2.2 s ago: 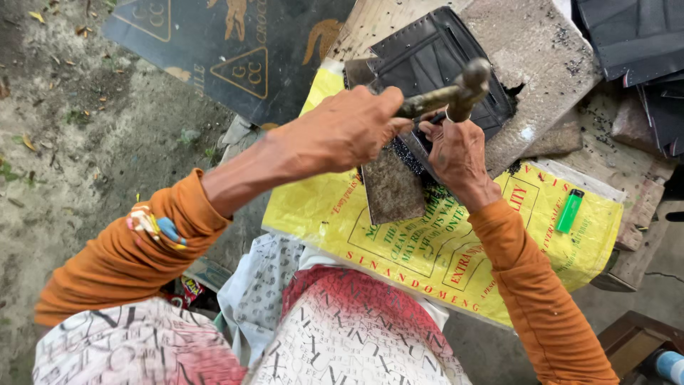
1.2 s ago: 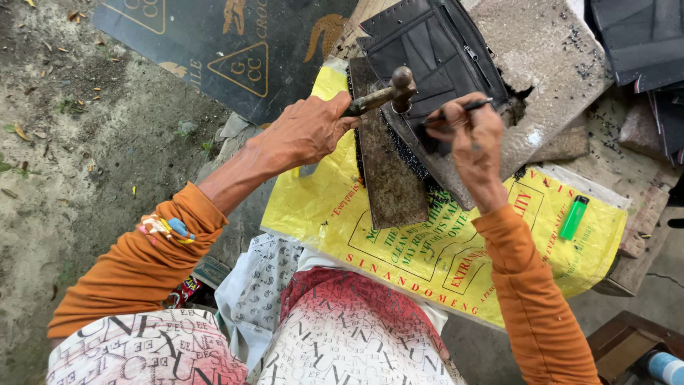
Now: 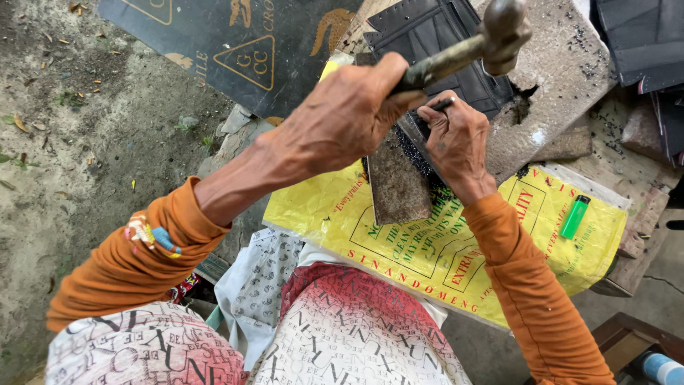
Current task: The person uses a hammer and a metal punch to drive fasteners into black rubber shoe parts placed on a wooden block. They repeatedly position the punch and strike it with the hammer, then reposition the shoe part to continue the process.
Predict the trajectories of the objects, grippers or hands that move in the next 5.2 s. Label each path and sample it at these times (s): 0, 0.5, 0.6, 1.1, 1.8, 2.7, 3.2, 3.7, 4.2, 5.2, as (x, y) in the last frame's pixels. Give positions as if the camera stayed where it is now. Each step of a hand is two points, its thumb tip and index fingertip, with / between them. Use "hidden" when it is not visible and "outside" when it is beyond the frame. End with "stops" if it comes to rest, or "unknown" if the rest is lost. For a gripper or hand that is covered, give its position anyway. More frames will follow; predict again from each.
ball-peen hammer with wooden handle: (433, 67) (457, 15) (424, 94) (417, 85) (457, 55) (382, 104) (381, 103) (417, 85) (472, 13) (375, 112)
thin dark metal punch: (436, 107) (436, 107) (437, 110) (453, 110) (439, 112) (476, 119) (455, 123) (447, 119) (444, 118) (461, 128)
left hand: (416, 98)/(387, 94) (454, 66)/(437, 46) (417, 115)/(384, 106) (404, 111)/(369, 100) (437, 84)/(407, 80) (368, 120)/(351, 112) (371, 118)/(352, 110) (398, 109)/(377, 108) (453, 56)/(460, 34) (367, 128)/(348, 121)
right hand: (424, 103)/(432, 111) (424, 105)/(433, 109) (423, 107)/(431, 111) (441, 106)/(442, 112) (428, 109)/(436, 117) (461, 116)/(458, 124) (446, 117)/(444, 125) (435, 113)/(441, 122) (433, 115)/(439, 124) (452, 124)/(449, 133)

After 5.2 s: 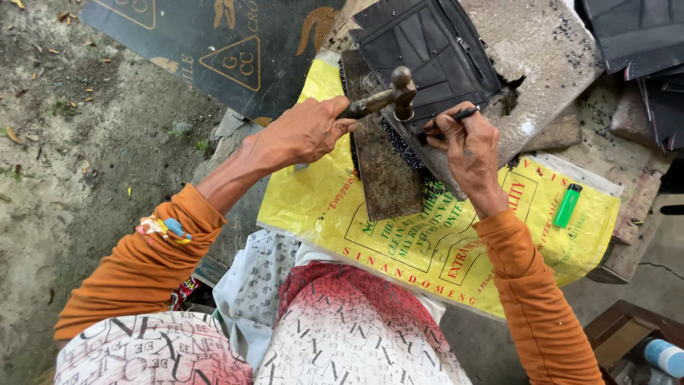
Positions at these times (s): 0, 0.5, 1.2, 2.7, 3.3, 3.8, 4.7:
ball-peen hammer with wooden handle: (364, 106) (368, 105) (457, 65) (253, 63) stops
thin dark metal punch: (452, 119) (448, 119) (440, 117) (526, 133) (525, 163) (503, 146) (459, 118)
black stitched rubber shoe part: (427, 59) (427, 59) (427, 59) (462, 75) (475, 101) (479, 103) (470, 91)
left hand: (358, 123)/(338, 116) (359, 125)/(338, 117) (445, 87)/(407, 83) (410, 77)/(412, 49) (438, 69)/(435, 63) (426, 91)/(437, 75) (414, 74)/(428, 71)
right hand: (443, 115)/(441, 124) (438, 116)/(439, 124) (429, 112)/(434, 123) (519, 128)/(510, 136) (519, 153)/(501, 160) (510, 137)/(494, 142) (454, 111)/(449, 113)

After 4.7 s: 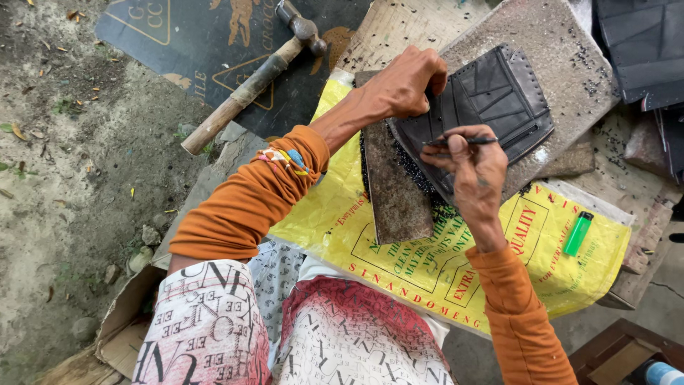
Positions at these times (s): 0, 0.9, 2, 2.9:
ball-peen hammer with wooden handle: (256, 81) (250, 90) (436, 77) (391, 92)
thin dark metal punch: (462, 142) (429, 119) (426, 110) (432, 116)
left hand: (418, 95)/(432, 92) (327, 65)/(323, 39) (433, 93)/(405, 86) (390, 112)/(358, 103)
right hand: (458, 136)/(452, 137) (425, 113)/(424, 120) (414, 109)/(421, 120) (424, 112)/(428, 120)

